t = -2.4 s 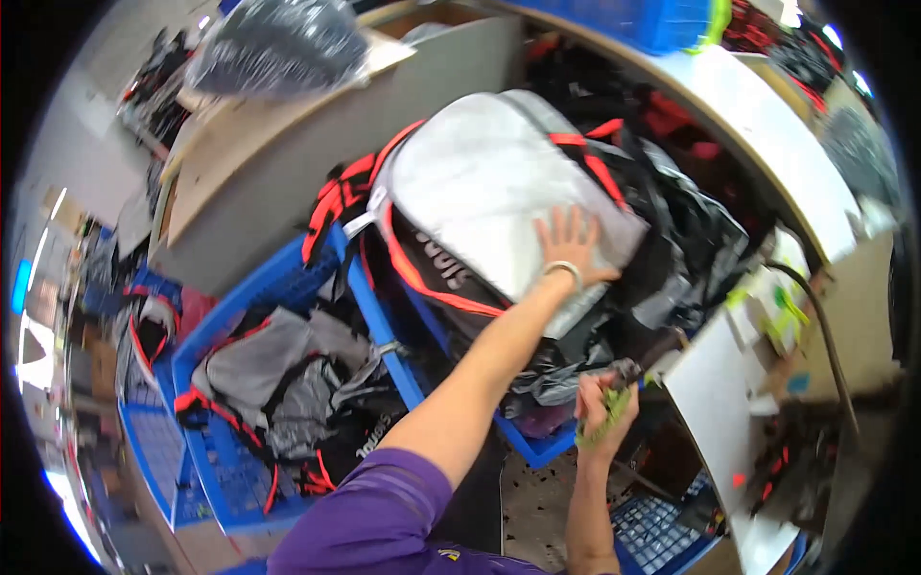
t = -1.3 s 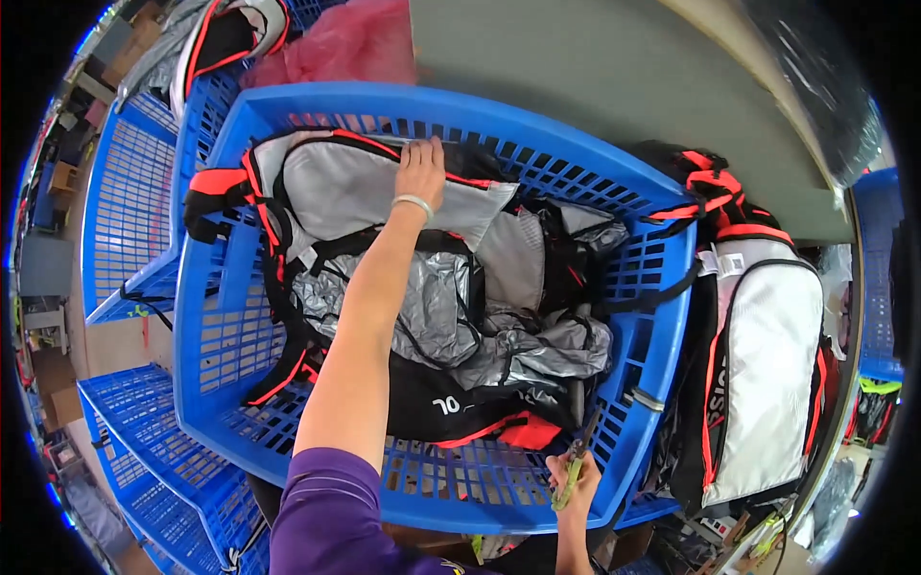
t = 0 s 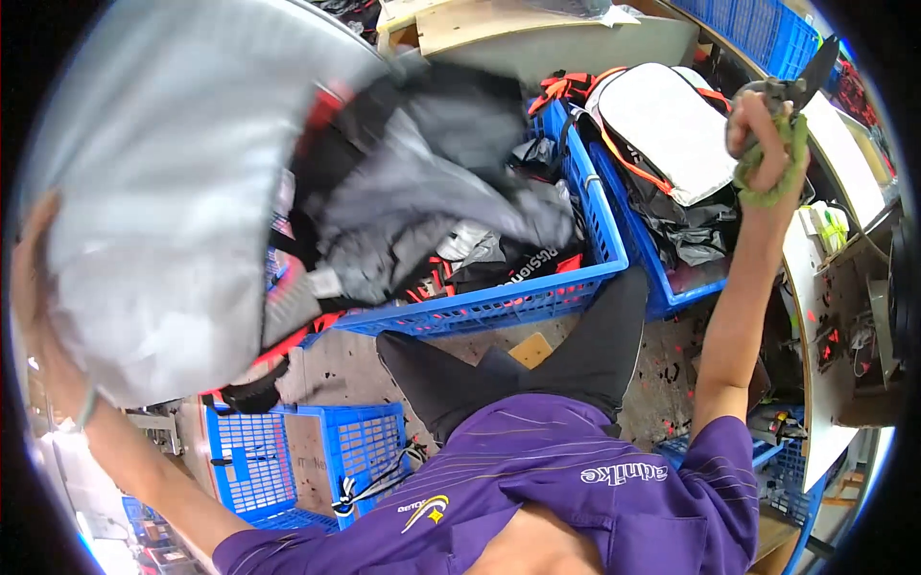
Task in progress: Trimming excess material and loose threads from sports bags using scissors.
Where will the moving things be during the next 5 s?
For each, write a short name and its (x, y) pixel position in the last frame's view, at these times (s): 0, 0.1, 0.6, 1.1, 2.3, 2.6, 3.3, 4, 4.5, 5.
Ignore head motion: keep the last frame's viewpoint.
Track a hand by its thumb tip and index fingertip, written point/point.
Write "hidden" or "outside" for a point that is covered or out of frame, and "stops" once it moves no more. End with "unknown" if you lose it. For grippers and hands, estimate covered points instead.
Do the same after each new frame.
scissors with green-wrapped handles: (784, 101) (746, 105) (570, 225) (572, 212) (547, 212) (548, 215) (553, 203) (377, 255) (386, 226) (329, 275)
grey and black sports bag with red zipper: (259, 201) (303, 214) (437, 296) (420, 295) (374, 289) (377, 290) (383, 306) (397, 340) (366, 347) (335, 344)
left hand: (60, 197)/(51, 183) (171, 181)/(154, 154) (426, 244)/(432, 241) (438, 228)/(435, 231) (435, 232)/(432, 244) (431, 235)/(429, 246) (387, 280)/(377, 294) (364, 290)/(359, 290) (327, 309)/(324, 300) (327, 297)/(336, 303)
right hand: (754, 100)/(744, 104) (705, 111)/(693, 106) (527, 249)/(549, 236) (576, 246)/(583, 192) (559, 251)/(566, 193) (553, 250)/(569, 206) (536, 220)/(555, 200) (392, 261)/(387, 242) (393, 257)/(393, 234) (345, 298)/(334, 276)

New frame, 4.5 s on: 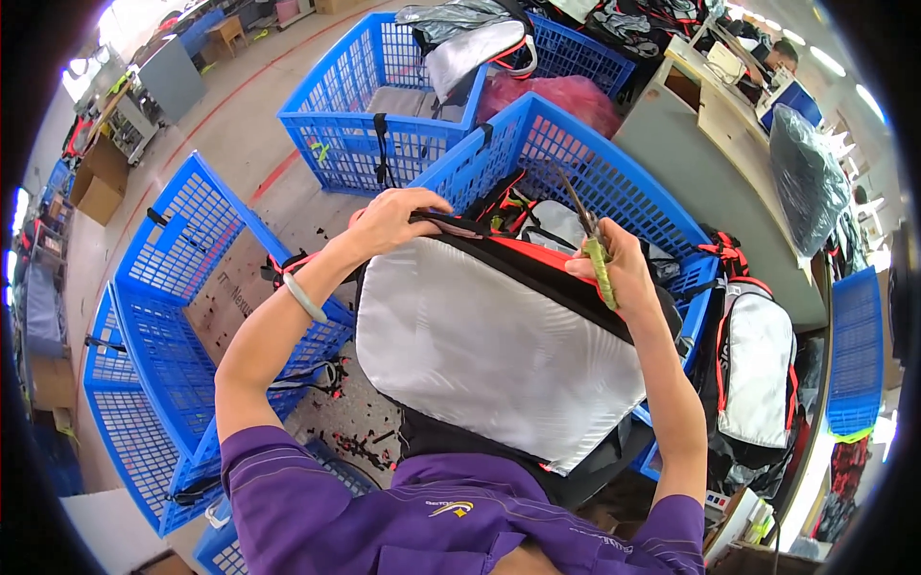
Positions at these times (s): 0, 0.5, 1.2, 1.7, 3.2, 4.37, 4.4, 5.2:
scissors with green-wrapped handles: (591, 234) (507, 216) (501, 203) (564, 209) (567, 265) (629, 398) (628, 396) (744, 430)
grey and black sports bag with red zipper: (489, 338) (499, 336) (496, 332) (511, 336) (504, 341) (525, 304) (521, 303) (559, 452)
left hand: (444, 227)/(448, 214) (489, 237)/(485, 250) (482, 244)/(480, 245) (496, 242)/(508, 242) (487, 250)/(499, 252) (509, 370)/(511, 338) (511, 361)/(512, 331) (622, 374)/(616, 366)
right hand: (567, 265)/(588, 247) (498, 255)/(510, 222) (498, 235)/(518, 208) (542, 247)/(574, 220) (561, 310)/(598, 273) (597, 409)/(627, 398) (594, 409)/(626, 395) (692, 420)/(719, 425)

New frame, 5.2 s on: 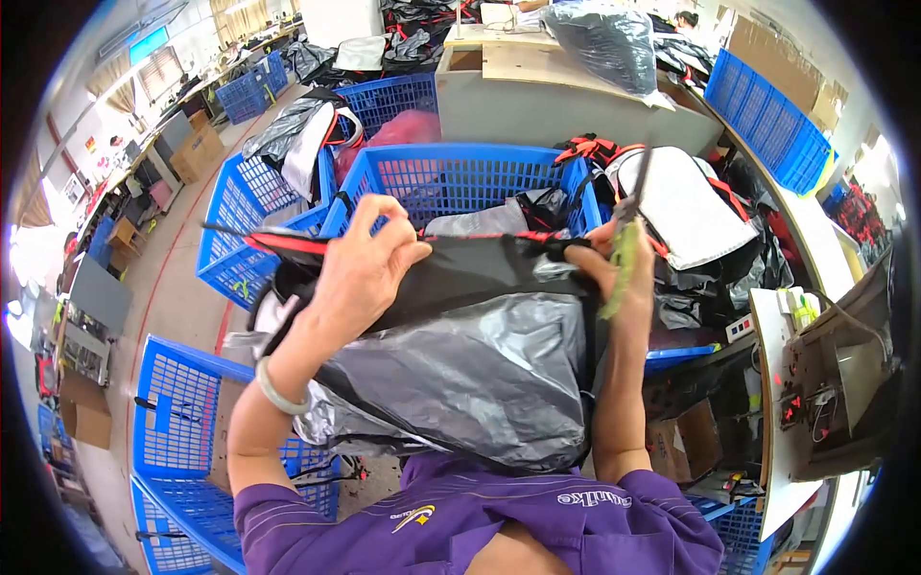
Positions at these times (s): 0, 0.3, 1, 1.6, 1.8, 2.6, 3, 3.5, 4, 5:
scissors with green-wrapped handles: (629, 223) (586, 233) (587, 251) (606, 234) (547, 237) (518, 244) (514, 251) (509, 251) (557, 235) (398, 273)
grey and black sports bag with red zipper: (446, 345) (452, 341) (453, 324) (439, 317) (423, 318) (409, 322) (405, 322) (405, 322) (405, 335) (424, 356)
left hand: (424, 248)/(406, 243) (433, 265)/(417, 268) (442, 284)/(426, 280) (441, 290)/(430, 279) (437, 282)/(429, 272) (430, 285)/(401, 288) (435, 293)/(407, 288) (433, 291)/(405, 287) (342, 312)/(322, 317) (372, 360)/(362, 350)
right hand: (568, 253)/(602, 240) (548, 243)/(585, 242) (599, 280)/(605, 237) (607, 283)/(618, 238) (565, 281)/(565, 230) (535, 278)/(544, 230) (542, 285)/(533, 236) (535, 286)/(527, 236) (552, 274)/(556, 252) (390, 291)/(405, 302)

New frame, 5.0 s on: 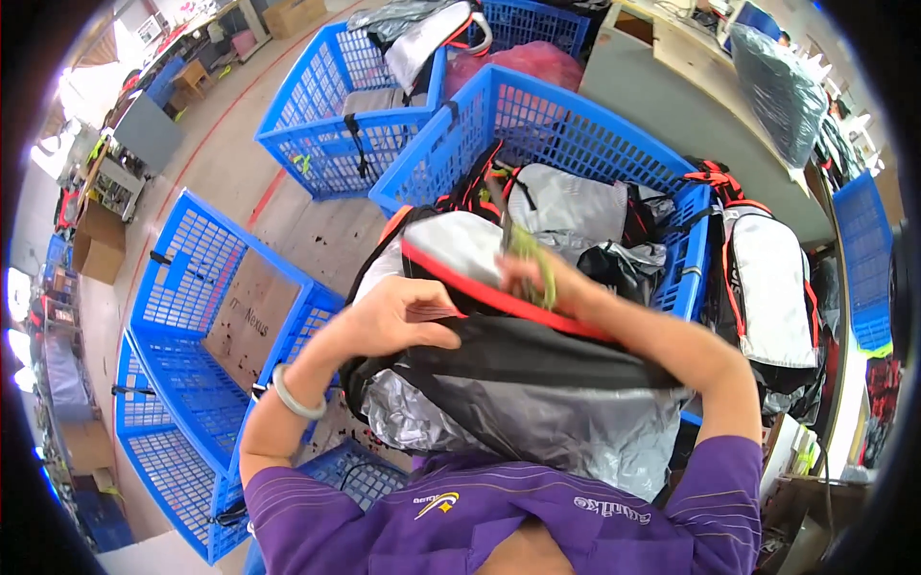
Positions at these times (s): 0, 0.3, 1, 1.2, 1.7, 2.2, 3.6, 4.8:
scissors with green-wrapped handles: (512, 237) (518, 246) (588, 271) (588, 293) (569, 284) (567, 285) (568, 202) (737, 304)
grey and black sports bag with red zipper: (511, 352) (494, 358) (517, 350) (515, 347) (516, 340) (520, 340) (530, 336) (590, 304)
left hand: (457, 344)/(447, 324) (437, 336)/(429, 320) (468, 316)/(445, 312) (462, 309)/(422, 313) (464, 306)/(415, 313) (461, 305)/(415, 312) (450, 336)/(414, 252) (670, 166)/(667, 144)
right hand: (496, 256)/(504, 271) (505, 263)/(506, 281) (567, 333)/(590, 266) (588, 358)/(610, 285) (582, 338)/(603, 268) (569, 338)/(602, 282) (546, 237)/(580, 217) (736, 331)/(756, 315)

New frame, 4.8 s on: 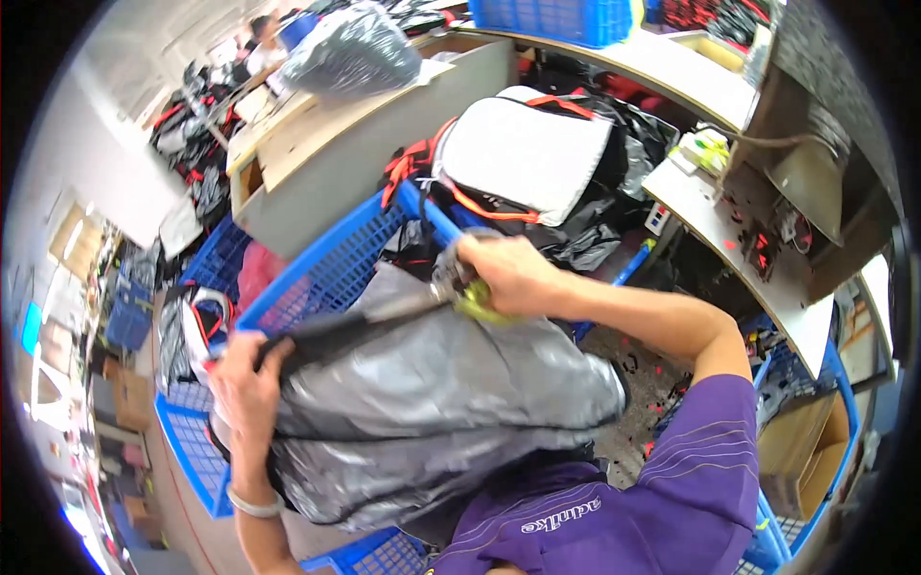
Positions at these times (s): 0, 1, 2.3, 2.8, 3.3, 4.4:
scissors with green-wrapped handles: (446, 287) (526, 207) (418, 298) (275, 211) outside (451, 248)
grey and black sports bag with red zipper: (424, 395) (518, 152) stops
grey and black sports bag with red zipper: hidden (416, 344) (389, 312) (283, 321) (219, 499) (388, 445)
left hand: (282, 347)/(263, 346) (359, 357)/(348, 349) (363, 341)/(347, 312) (275, 310)/(268, 315) (45, 299)/(38, 336) (363, 414)/(357, 434)
right hand: (477, 292)/(469, 263) (509, 225)/(515, 216) (410, 304)/(408, 293) (280, 259)/(274, 235) unknown

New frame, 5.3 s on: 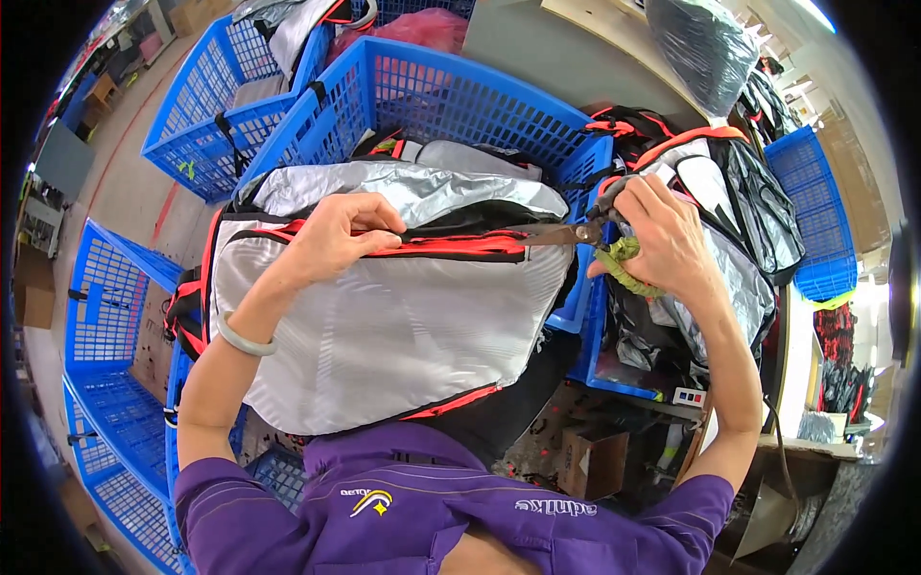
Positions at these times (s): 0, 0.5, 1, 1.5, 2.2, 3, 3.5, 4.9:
scissors with green-wrapped handles: (590, 233) (593, 228) (652, 201) (606, 233) (554, 251) (562, 236) (416, 164) (376, 214)
grey and black sports bag with red zipper: (389, 295) (382, 289) (367, 272) (377, 288) (355, 286) (350, 285) (307, 301) (286, 297)
left hand: (392, 239)/(393, 233) (396, 234)/(398, 235) (402, 164)/(405, 177) (417, 228)/(420, 235) (413, 228)/(420, 234) (307, 242)/(310, 227) (298, 221)/(299, 238) (253, 257)/(250, 262)
right hand: (600, 268)/(627, 213) (604, 269)/(634, 219) (581, 228)/(605, 205) (568, 256)/(603, 223) (541, 296)/(595, 254) (535, 275)/(565, 247) (387, 237)/(395, 167) (401, 268)/(411, 193)

